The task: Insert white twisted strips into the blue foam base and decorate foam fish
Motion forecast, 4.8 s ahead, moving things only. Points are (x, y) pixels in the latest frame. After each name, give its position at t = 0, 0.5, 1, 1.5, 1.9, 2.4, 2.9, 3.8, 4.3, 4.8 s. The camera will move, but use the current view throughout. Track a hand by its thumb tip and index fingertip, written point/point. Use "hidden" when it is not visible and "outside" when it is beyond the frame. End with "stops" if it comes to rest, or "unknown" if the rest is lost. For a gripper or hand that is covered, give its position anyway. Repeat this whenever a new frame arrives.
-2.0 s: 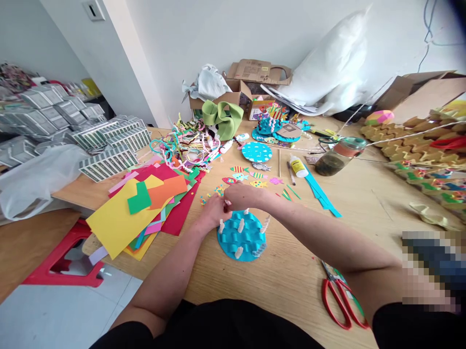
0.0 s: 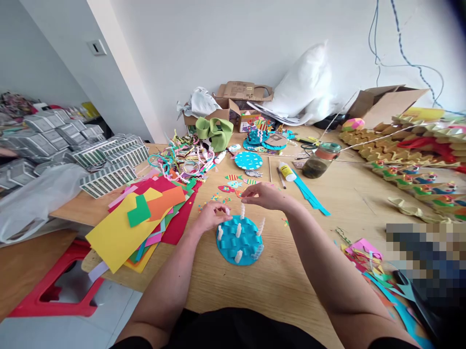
left hand: (231, 218)/(231, 212) (231, 213)/(230, 209) (229, 211)/(227, 211) (228, 214)/(228, 204) (227, 221)/(228, 219) (226, 218)/(224, 221) (226, 217)/(225, 221) unknown
right hand: (242, 201)/(242, 200) (243, 198)/(242, 203) (246, 198)/(244, 201) (248, 197)/(245, 199) (241, 201)/(238, 200) (227, 215)/(223, 212) (226, 211)/(224, 212) (223, 208)/(222, 208) (227, 203)/(226, 201) (246, 193)/(247, 198)

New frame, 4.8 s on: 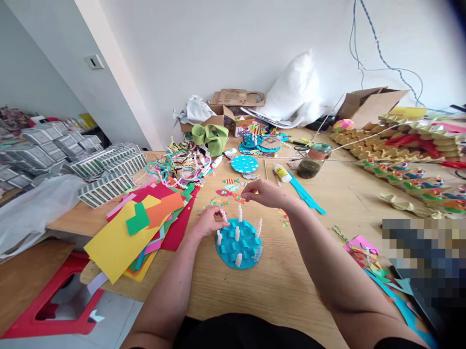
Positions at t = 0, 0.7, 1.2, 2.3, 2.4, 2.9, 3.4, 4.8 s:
left hand: (228, 224)/(227, 216) (225, 225)/(230, 211) (215, 204)/(227, 204) (241, 222)/(238, 218) (241, 222)/(238, 219) (240, 225)/(237, 221) (242, 224)/(238, 222) (239, 223)/(241, 223)
right hand: (243, 196)/(244, 201) (258, 202)/(257, 207) (241, 208)/(238, 203) (243, 213)/(241, 215) (243, 213)/(241, 215) (241, 213)/(240, 217) (242, 215)/(245, 220) (242, 204)/(246, 213)

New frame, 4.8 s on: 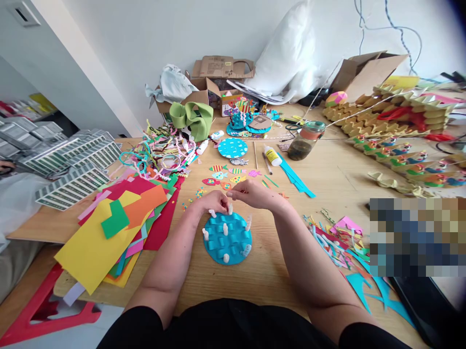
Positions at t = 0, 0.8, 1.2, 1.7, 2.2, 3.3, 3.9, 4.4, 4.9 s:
left hand: (227, 215)/(228, 214) (228, 216)/(230, 213) (220, 195)/(221, 193) (196, 213)/(199, 206) (202, 203)/(211, 200) (233, 205)/(237, 208) (234, 208)/(238, 209) (231, 210)/(233, 190) (195, 236)/(195, 224)
right hand: (227, 197)/(233, 205) (234, 200)/(234, 204) (234, 202)/(236, 204) (234, 196)/(234, 200) (238, 198)/(240, 204) (239, 213)/(239, 215) (236, 211)/(239, 214) stops

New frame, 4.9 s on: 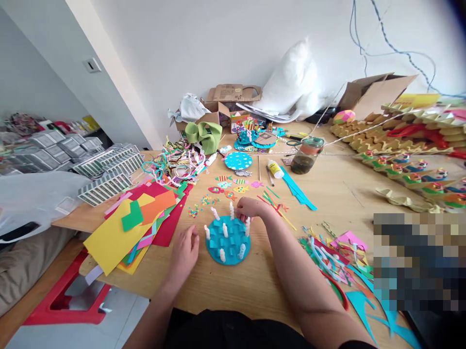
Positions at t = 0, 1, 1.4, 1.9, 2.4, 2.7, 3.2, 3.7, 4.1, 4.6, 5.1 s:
blue round foam base: (228, 241) (218, 229) (212, 228) (212, 230) (224, 235) (226, 240) (227, 251) (226, 251) (232, 232) (230, 225) (226, 224)
pinkish white twisted strip: (215, 213) (206, 210) (198, 214) (201, 223) (216, 207) (217, 210) (213, 221) (212, 222) (224, 202) (225, 197) (219, 198)
white twisted strip: (232, 210) (228, 214) (222, 221) (225, 232) (239, 209) (240, 211) (235, 216) (233, 217) (244, 203) (243, 200) (238, 200)
left hand: (197, 235)/(198, 225) (197, 236)/(191, 223) (191, 232)/(183, 221) (192, 233)/(186, 222) (201, 239)/(202, 224) (198, 225)/(207, 223) (213, 225)/(217, 217) (211, 220)/(217, 218) (202, 213)/(207, 208) stops
right hand: (237, 214)/(239, 220) (235, 214)/(237, 216) (232, 216)/(233, 219) (232, 221)/(234, 224) (241, 213)/(244, 217) (241, 215)/(243, 217) (237, 223)/(240, 222) (236, 224)/(239, 224) (247, 211)/(249, 215) (250, 206)/(250, 208) (245, 213)/(245, 209)

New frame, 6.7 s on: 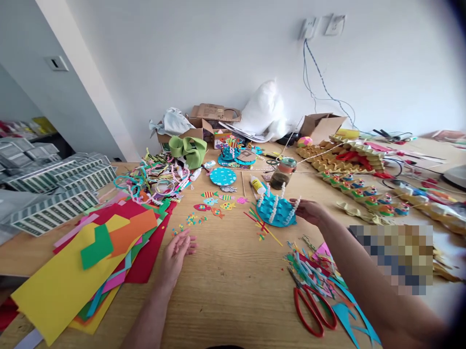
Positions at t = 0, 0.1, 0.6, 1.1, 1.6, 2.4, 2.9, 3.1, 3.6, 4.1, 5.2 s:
orange foam fish: (218, 212) (218, 212) (218, 212) (218, 212) (216, 212) (206, 248) (207, 246) (212, 263) (212, 270) stops
pink foam fish: (242, 201) (242, 201) (242, 201) (242, 201) (242, 201) (242, 201) (242, 201) (242, 201) (242, 201) (241, 198) (226, 272)
left hand: (191, 237)/(190, 230) (191, 237)/(190, 230) (188, 235)/(186, 228) (184, 235)/(184, 226) (187, 236)/(185, 228) (199, 246)/(196, 230) (199, 249)/(199, 234) (194, 248)/(197, 233) (196, 251)/(201, 237) (196, 250)/(200, 236) (199, 262)/(211, 263)

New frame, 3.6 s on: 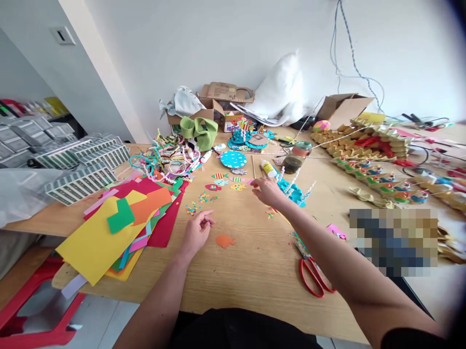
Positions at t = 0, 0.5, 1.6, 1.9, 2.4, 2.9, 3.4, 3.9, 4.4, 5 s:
pink foam fish: (250, 182) (251, 181) (238, 242) (238, 254) stops
yellow foam fish: (237, 186) (237, 186) (237, 186) (237, 186) (237, 186) (237, 187) (238, 195) (245, 232) (249, 236) (249, 236)
left hand: (209, 224)/(214, 212) (209, 224)/(212, 212) (212, 234)/(223, 234) (216, 239)/(225, 246) (214, 240)/(225, 245) (212, 236)/(223, 239) (212, 234)/(223, 236) stops
right hand: (254, 192)/(250, 188) (250, 180)/(250, 177) (244, 241)/(245, 247) (242, 262)/(244, 265) (246, 190)/(244, 190) (244, 190)/(245, 187) (247, 197)/(247, 196) (257, 234)/(258, 239) (259, 238)/(256, 233) (226, 182)/(227, 180)

